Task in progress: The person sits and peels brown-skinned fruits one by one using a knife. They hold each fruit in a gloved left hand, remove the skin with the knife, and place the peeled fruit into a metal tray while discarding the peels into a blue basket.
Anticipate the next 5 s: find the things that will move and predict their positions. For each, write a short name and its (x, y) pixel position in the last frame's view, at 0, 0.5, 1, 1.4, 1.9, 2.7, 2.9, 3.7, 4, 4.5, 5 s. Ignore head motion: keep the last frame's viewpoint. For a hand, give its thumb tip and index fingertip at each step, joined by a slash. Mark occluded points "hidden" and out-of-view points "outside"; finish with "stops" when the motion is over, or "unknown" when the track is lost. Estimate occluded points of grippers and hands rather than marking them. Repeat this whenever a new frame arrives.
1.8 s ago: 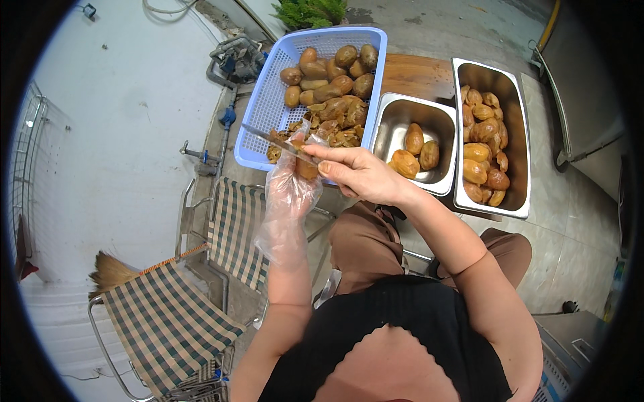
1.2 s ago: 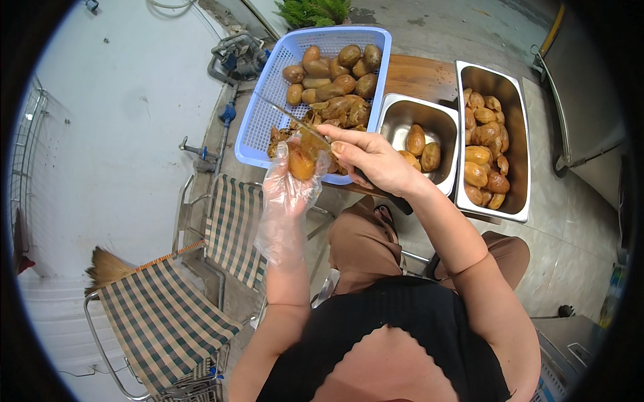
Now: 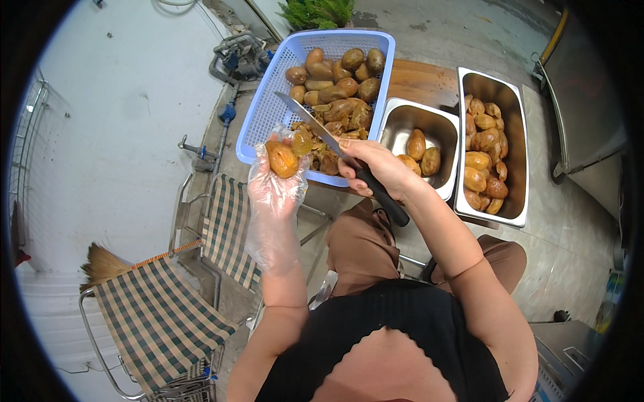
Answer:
black-handled knife: (344, 156) (340, 157) (353, 155) (357, 155) (333, 157) (328, 156) (330, 154) (325, 161) (327, 157) (332, 154) (352, 154)
peeled orange-brown fruit: (282, 159) (287, 158) (280, 158) (291, 156) (307, 151) (308, 153) (308, 152) (311, 153) (310, 157) (306, 158) (298, 155)
left hand: (258, 154)/(275, 137) (263, 152)/(281, 134) (253, 153)/(275, 134) (282, 154)/(287, 134) (321, 155)/(298, 129) (326, 159)/(303, 131) (324, 162)/(299, 132) (326, 169)/(305, 133) (327, 170)/(306, 135) (308, 164)/(308, 138) (280, 153)/(293, 138)
right hand: (341, 146)/(324, 143) (336, 148)/(322, 135) (343, 139)/(333, 127) (348, 139)/(354, 163) (336, 160)/(324, 134) (331, 162)/(318, 138) (336, 155)/(318, 139) (332, 169)/(321, 134) (333, 167)/(320, 137) (336, 154)/(318, 136) (348, 150)/(336, 140)

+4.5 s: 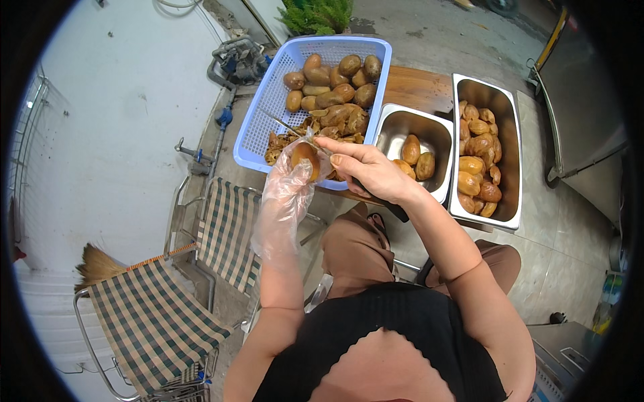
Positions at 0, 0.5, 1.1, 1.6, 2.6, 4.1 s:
black-handled knife: (330, 157) (349, 158) (323, 163) (321, 161) (340, 157) (326, 152)
peeled orange-brown fruit: (305, 161) (296, 158) (307, 156) (306, 159) (302, 156) (311, 145)
left hand: (306, 166)/(307, 141) (279, 155)/(292, 141) (291, 157)/(295, 138) (292, 160)/(291, 140) (282, 154)/(298, 141) (325, 157)/(309, 132)
right hand: (334, 157)/(317, 140) (345, 154)/(334, 144) (326, 171)/(316, 143) (326, 169)/(313, 145) (338, 153)/(322, 137) (331, 163)/(323, 133)

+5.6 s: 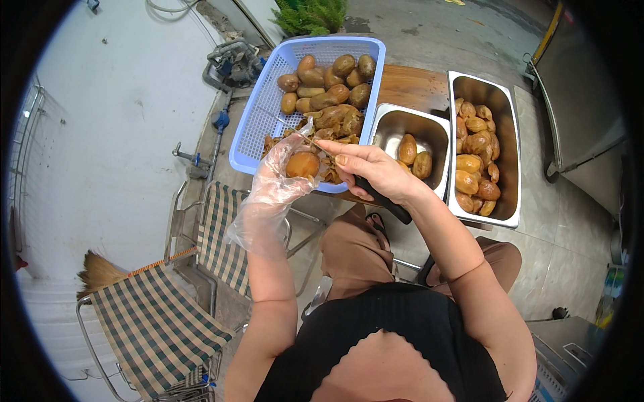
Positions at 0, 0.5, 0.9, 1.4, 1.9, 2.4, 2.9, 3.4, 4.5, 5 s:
black-handled knife: (344, 167) (346, 165) (317, 159) (317, 154) (316, 158) (324, 156) (312, 173) (312, 167) (330, 169) (357, 170)
peeled orange-brown fruit: (302, 166) (291, 150) (300, 152) (302, 156) (299, 151) (288, 166) (290, 165) (292, 169) (296, 167) (291, 149)
left hand: (314, 185)/(298, 138) (280, 150)/(288, 129) (283, 152)/(292, 132) (282, 155)/(290, 133) (280, 157)/(290, 134) (265, 150)/(288, 131) (270, 142)/(299, 124) (271, 145)/(304, 125) (275, 140)/(294, 124) (264, 136)/(288, 121)
right hand: (337, 160)/(318, 144) (338, 158)/(325, 148) (321, 168)/(309, 139) (322, 167)/(308, 139) (322, 170)/(310, 137) (329, 159)/(310, 138) (321, 185)/(308, 145) (322, 179)/(305, 148) (329, 163)/(313, 145) (352, 160)/(341, 152)

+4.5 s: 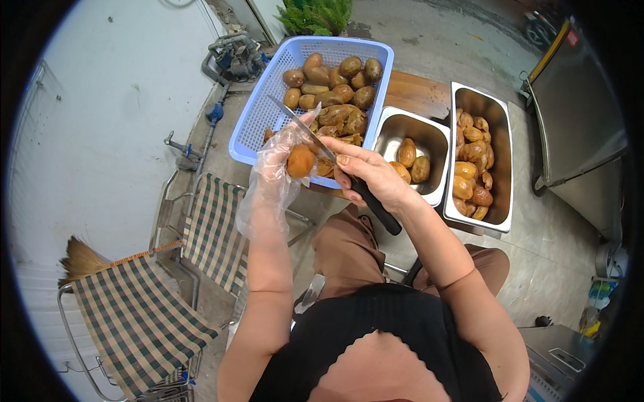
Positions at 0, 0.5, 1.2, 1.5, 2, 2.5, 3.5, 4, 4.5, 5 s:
black-handled knife: (338, 164) (362, 168) (381, 177) (445, 178) (522, 199) (538, 173) (460, 166) (412, 160) (400, 171) (345, 228)
peeled orange-brown fruit: (300, 161) (294, 143) (299, 133) (326, 120) (362, 135) (391, 148) stops
unpeeled greenish-brown fruit: (318, 75) (318, 75) (318, 75) (318, 75) (318, 75) (318, 75) (310, 59) (224, 85) (186, 120) (156, 155)
left hand: (286, 130)/(304, 117) (272, 126)/(297, 114) (267, 127)/(290, 114) (320, 111)/(328, 99) (422, 150)/(411, 129) (290, 90)/(283, 84) (313, 53)/(303, 49) (199, 93)/(218, 71) (191, 98)/(201, 91) (141, 167)/(151, 144)
right hand: (339, 157)/(321, 139) (359, 157)/(346, 149) (384, 155)/(376, 173) (458, 166)/(425, 148) (535, 194)/(511, 167) (552, 164)/(527, 131) (480, 147)/(439, 123) (416, 142)/(393, 125) (390, 155)/(379, 141) (341, 251)/(351, 200)

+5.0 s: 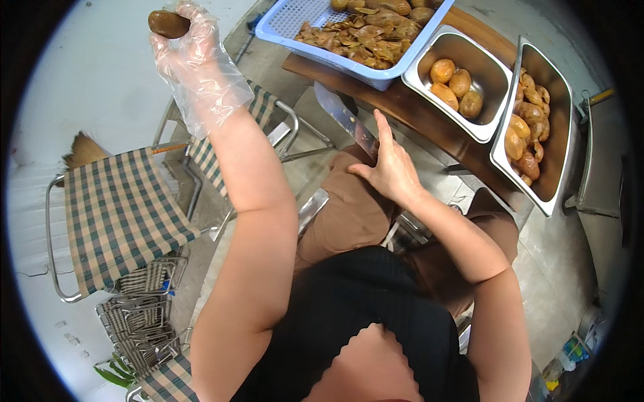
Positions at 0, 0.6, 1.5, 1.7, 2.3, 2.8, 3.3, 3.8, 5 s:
black-handled knife: (367, 143) (319, 169) (414, 74) (426, 96) (435, 74) (412, 25) (362, 19) (354, 12) (362, 9)
unpeeled greenish-brown fruit: (169, 23) (152, 2) (239, 51) (236, 55) (270, 28) (331, 7) (339, 9) (343, 3) (350, 9)
left hand: (150, 36)/(167, 16) (133, 14)/outside (222, 59)/(231, 51) (218, 64)/(229, 53) (253, 32)/(252, 29) (317, 6)/outside (322, 7)/outside (331, 6)/outside (342, 8)/outside
right hand: (355, 169)/(382, 112) (304, 177)/(325, 132) (422, 94)/(424, 67) (439, 116)/(432, 88) (447, 94)/(443, 69) (415, 18)/(409, 20) (358, 16)/(354, 11) (358, 24)/outside (359, 23)/outside

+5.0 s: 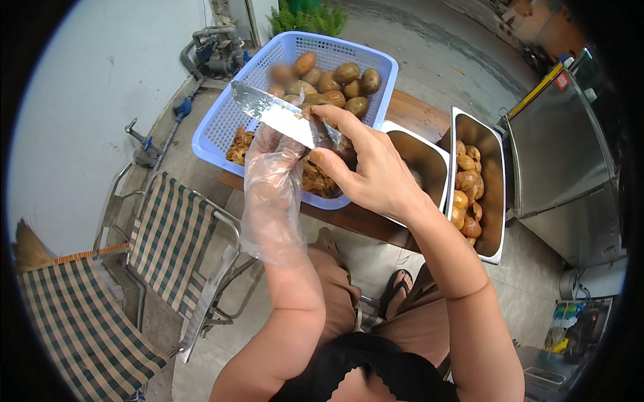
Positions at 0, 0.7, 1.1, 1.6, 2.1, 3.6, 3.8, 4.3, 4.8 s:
black-handled knife: (320, 135) (319, 126) (307, 157) (359, 143) (304, 143) (328, 132) (362, 143) (302, 166) (300, 157)
unpeeled greenish-brown fruit: (300, 126) (298, 126) (295, 125) (278, 126) (279, 122) (288, 137) (281, 133) (282, 122) (282, 122)
left hand: (297, 132)/(288, 105) (299, 135)/(298, 105) (271, 128)/(280, 112) (250, 124)/(269, 107) (251, 124)/(269, 107) (262, 138)/(283, 106) (259, 135)/(273, 104) (238, 135)/(275, 105) (246, 138)/(279, 109)
right hand: (318, 155)/(323, 113) (322, 147)/(321, 108) (315, 171)/(306, 131) (351, 124)/(343, 101) (319, 165)/(315, 124) (335, 144)/(320, 115) (355, 133)/(339, 113) (313, 184)/(301, 130) (311, 178)/(299, 125)

